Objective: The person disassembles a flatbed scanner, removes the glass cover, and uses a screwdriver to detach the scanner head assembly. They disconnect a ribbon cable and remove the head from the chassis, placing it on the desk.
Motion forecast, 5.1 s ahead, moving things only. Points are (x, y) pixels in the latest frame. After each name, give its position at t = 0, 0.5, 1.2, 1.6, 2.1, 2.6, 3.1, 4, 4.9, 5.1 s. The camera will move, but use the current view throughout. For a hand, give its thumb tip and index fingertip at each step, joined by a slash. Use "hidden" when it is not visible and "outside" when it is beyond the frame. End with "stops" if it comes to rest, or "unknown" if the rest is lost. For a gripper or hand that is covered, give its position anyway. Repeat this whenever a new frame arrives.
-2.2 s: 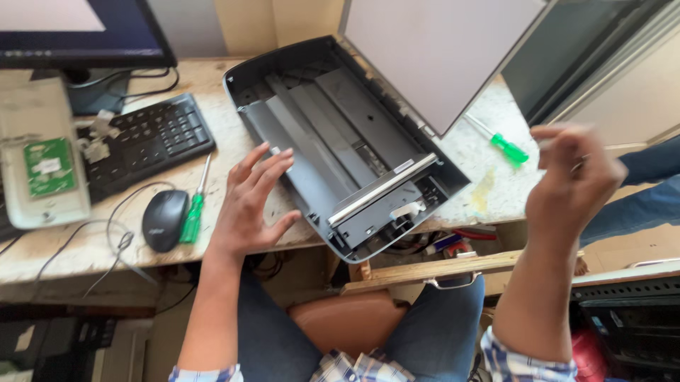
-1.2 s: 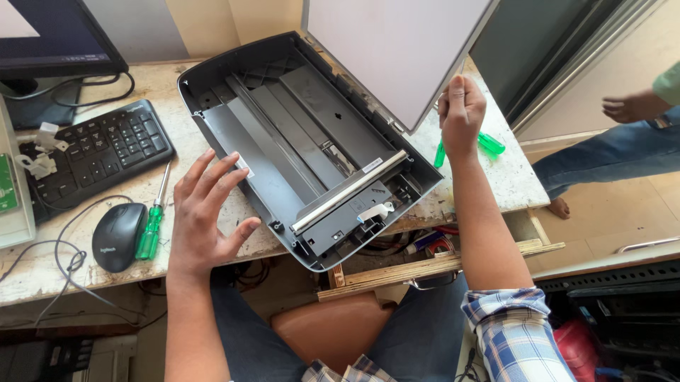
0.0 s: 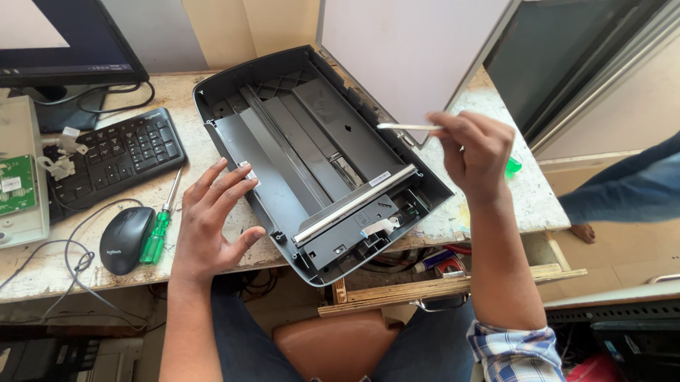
green-handled screwdriver: (433, 128) (382, 204) (396, 193) (409, 166) (514, 117) (510, 98) (499, 97) stops
left hand: (271, 231)/(254, 183) (273, 230)/(255, 182) (275, 232)/(257, 183) (277, 231)/(258, 182) (276, 230)/(257, 182) (279, 227)/(260, 180) (269, 226)/(254, 182) (252, 229)/(240, 184) (281, 228)/(264, 179) (282, 227)/(263, 179)
right hand: (432, 123)/(431, 119) (389, 241)/(380, 205) (388, 215)/(394, 198) (392, 174)/(407, 168) (506, 113)/(477, 133) (516, 93)/(478, 116) (496, 93)/(465, 113) stops

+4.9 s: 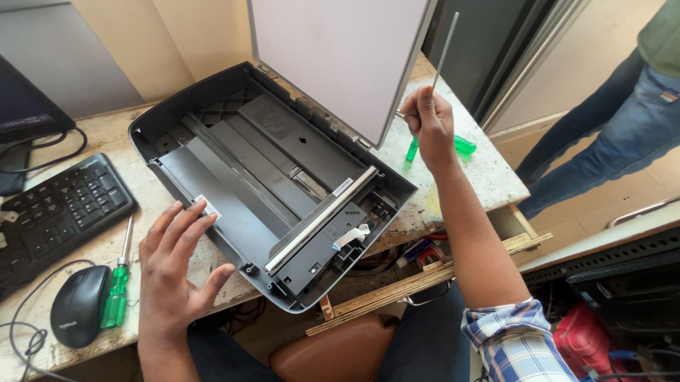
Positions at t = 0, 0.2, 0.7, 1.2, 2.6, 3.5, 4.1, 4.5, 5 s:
green-handled screwdriver: (433, 87) (432, 91) (431, 91) (432, 94) (400, 120) (392, 137) (388, 146) (413, 175) (413, 175)
black scanner head assembly: (326, 228) (326, 228) (326, 228) (326, 226) (326, 223) (277, 145) (252, 130) (262, 132) (258, 134)
left hand: (240, 267)/(213, 219) (241, 266)/(212, 219) (229, 258)/(211, 214) (324, 269)/(292, 215) (323, 269)/(294, 232) (245, 151)/(260, 149) (200, 129)/(244, 139) (217, 134)/(254, 149) (208, 133)/(251, 146)
right hand: (430, 89)/(406, 114) (430, 89)/(406, 114) (429, 90)/(406, 115) (430, 90)/(407, 115) (399, 118)/(404, 119) (386, 143)/(390, 136) (389, 145)/(398, 143) (397, 130)/(403, 129) (397, 126)/(400, 124)

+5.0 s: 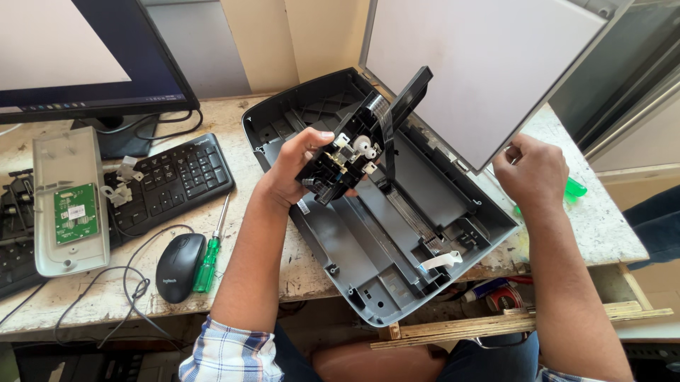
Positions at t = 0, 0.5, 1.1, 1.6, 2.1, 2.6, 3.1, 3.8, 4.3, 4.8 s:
black scanner head assembly: (361, 140) (363, 143) (366, 147) (374, 140) (376, 128) (379, 134) (377, 127) (370, 127) (369, 132) (370, 142)
left hand: (326, 135)/(358, 152) (326, 137)/(359, 154) (327, 138)/(364, 158) (355, 162)/(359, 146) (362, 169)/(350, 113) (363, 172)/(355, 118) (363, 167)/(350, 110) (364, 165)/(342, 113) (367, 168)/(344, 133) (348, 145)/(349, 163)

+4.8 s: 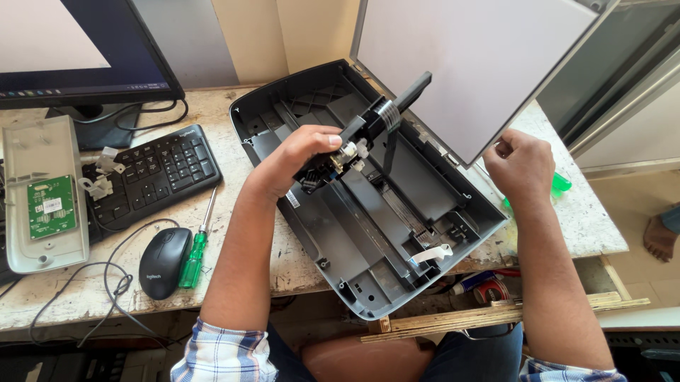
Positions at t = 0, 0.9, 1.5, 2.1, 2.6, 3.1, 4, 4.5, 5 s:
black scanner head assembly: (360, 134) (348, 121) (362, 132) (371, 145) (376, 151) (374, 154) (354, 144) (351, 145) (350, 148)
left hand: (337, 136)/(338, 155) (325, 128)/(334, 147) (331, 146)/(346, 151) (348, 160)/(357, 154) (349, 170)/(359, 155) (351, 172)/(358, 157) (342, 153)/(340, 146) stops
right hand: (491, 145)/(495, 147) (489, 152)/(481, 151) (483, 153)/(501, 167) (447, 318)/(446, 212) (499, 306)/(526, 288) (537, 339)/(548, 290) (513, 241)/(520, 214) (436, 276)/(445, 257) (402, 279)/(414, 268)

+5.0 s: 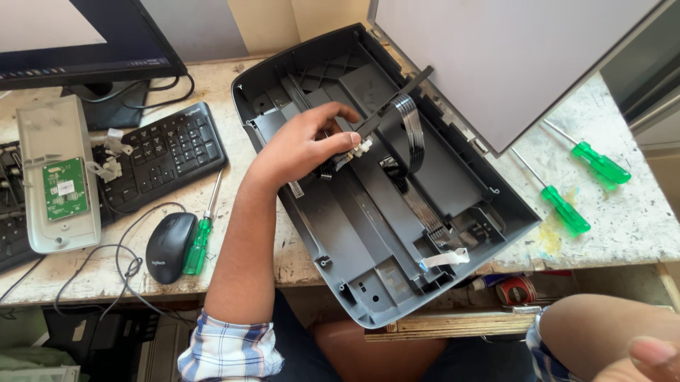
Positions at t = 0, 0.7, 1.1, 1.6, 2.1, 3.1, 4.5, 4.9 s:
black scanner head assembly: (367, 127) (370, 114) (376, 115) (376, 119) (371, 124) (367, 112) (361, 115) (361, 115)
black ribbon cable: (414, 140) (414, 140) (414, 140) (430, 154) (430, 155) (421, 154) (426, 154) (426, 158)
left hand: (357, 137)/(355, 122) (365, 138)/(353, 105) (365, 151)/(356, 105) (365, 156)/(359, 107) (359, 160)/(357, 108) (356, 148)/(348, 93) (356, 145)/(342, 92) (356, 146)/(342, 93)
right hand: (419, 285)/(433, 273) (522, 170)/(547, 173) (456, 131)/(479, 147) (436, 187)/(449, 173) (449, 178)/(449, 172) (444, 197)/(435, 191) (453, 168)/(448, 162) (456, 172)/(464, 170)

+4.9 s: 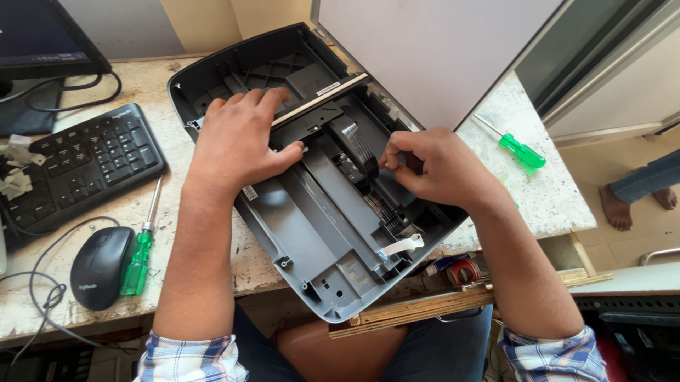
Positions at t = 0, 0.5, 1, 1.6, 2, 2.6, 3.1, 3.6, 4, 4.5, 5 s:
flatbed scanner chassis with hinged lid: (317, 174) (317, 174) (317, 174) (317, 174) (317, 174) (317, 174) (330, 167) (331, 173) (331, 174) (326, 166) (326, 169)
left hand: (297, 146)/(280, 92) (297, 150)/(282, 95) (300, 152)/(287, 91) (308, 150)/(303, 95) (309, 149)/(306, 99) (388, 298)/(372, 241) (389, 273)/(392, 252) (391, 297)/(400, 264) (390, 297)/(396, 265) (377, 288)/(381, 266) (377, 285)/(373, 268)
right hand: (393, 168)/(399, 166) (392, 174)/(397, 166) (394, 177)/(397, 172) (409, 225)/(413, 203) (414, 220)/(417, 206) (468, 110)/(482, 136) (468, 137)/(461, 149) (441, 231)/(436, 216) (450, 231)/(443, 219) (448, 233)/(448, 220) (448, 242)/(443, 226)

